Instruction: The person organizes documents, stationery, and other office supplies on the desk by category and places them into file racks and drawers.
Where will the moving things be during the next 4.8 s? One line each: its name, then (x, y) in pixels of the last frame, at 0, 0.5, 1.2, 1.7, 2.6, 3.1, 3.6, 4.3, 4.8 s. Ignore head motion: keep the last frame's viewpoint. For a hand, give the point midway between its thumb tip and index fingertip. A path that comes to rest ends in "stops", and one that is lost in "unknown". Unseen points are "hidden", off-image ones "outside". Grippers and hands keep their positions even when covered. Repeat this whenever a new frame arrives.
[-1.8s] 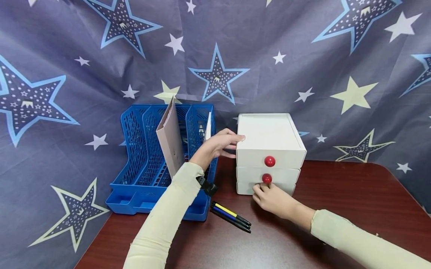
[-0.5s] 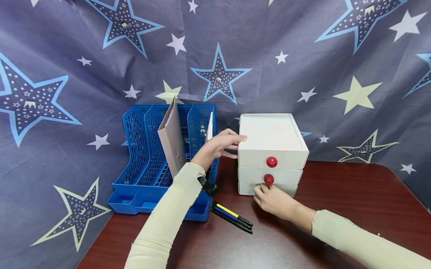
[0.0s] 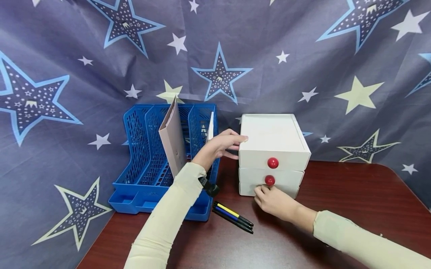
white drawer with red knob: (267, 188) (268, 188) (268, 188) (269, 189) (269, 191) (269, 192) (270, 194) (271, 198) (271, 199)
right hand: (255, 195) (256, 193) (256, 194) (256, 194) (257, 197) (256, 199) (257, 204) (258, 214) (257, 218)

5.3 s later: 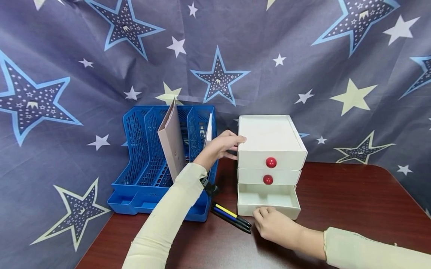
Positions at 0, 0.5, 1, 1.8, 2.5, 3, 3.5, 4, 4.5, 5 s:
black pen: (231, 222) (231, 222) (231, 222) (231, 222) (231, 222) (231, 222) (231, 222) (231, 222) (215, 221) (216, 222)
right hand: (254, 220) (256, 223) (257, 227) (256, 228) (246, 224) (227, 217) (220, 220) (217, 222) stops

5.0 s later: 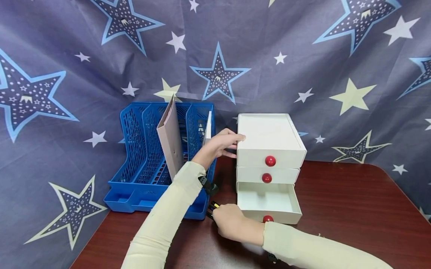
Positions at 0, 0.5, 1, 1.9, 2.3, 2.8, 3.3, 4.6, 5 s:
black pen: (220, 222) (223, 226) (224, 225) (226, 224) (227, 214) (238, 196) (250, 189) (263, 192) (262, 193)
right hand: (216, 222) (214, 222) (214, 221) (213, 219) (218, 209) (229, 194) (243, 185) (261, 188) (261, 189)

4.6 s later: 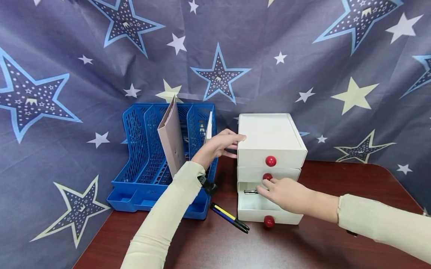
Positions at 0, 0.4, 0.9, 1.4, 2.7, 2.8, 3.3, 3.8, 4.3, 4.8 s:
black pen: (263, 192) (262, 193) (262, 195) (261, 199) (261, 204) (261, 208) hidden hidden hidden hidden
right hand: (262, 188) (261, 189) (259, 193) (255, 198) (257, 200) (257, 199) (255, 196) (252, 191) (239, 196) (220, 211)

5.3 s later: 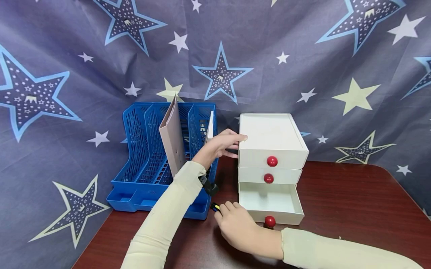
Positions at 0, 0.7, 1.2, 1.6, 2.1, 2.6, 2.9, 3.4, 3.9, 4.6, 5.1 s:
blue pen: (217, 211) (218, 213) (220, 215) (222, 218) (225, 223) (225, 227) (225, 229) (226, 223) (231, 217) (248, 195) (260, 193)
right hand: (215, 217) (217, 216) (217, 217) (217, 220) (218, 219) (218, 224) (218, 225) (218, 221) (223, 211) (243, 191) (256, 195)

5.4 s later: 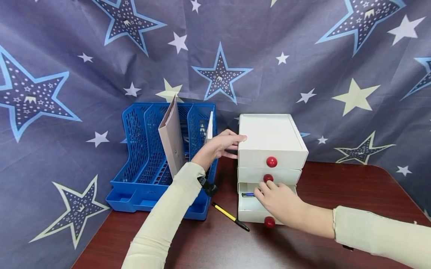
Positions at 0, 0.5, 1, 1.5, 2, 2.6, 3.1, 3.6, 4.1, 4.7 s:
blue pen: (261, 194) (265, 195) (267, 197) (266, 198) (267, 198) (266, 206) stops
right hand: (258, 193) (263, 195) (264, 196) (263, 197) (262, 198) (261, 199) (259, 197) (253, 197) (235, 199) (218, 211)

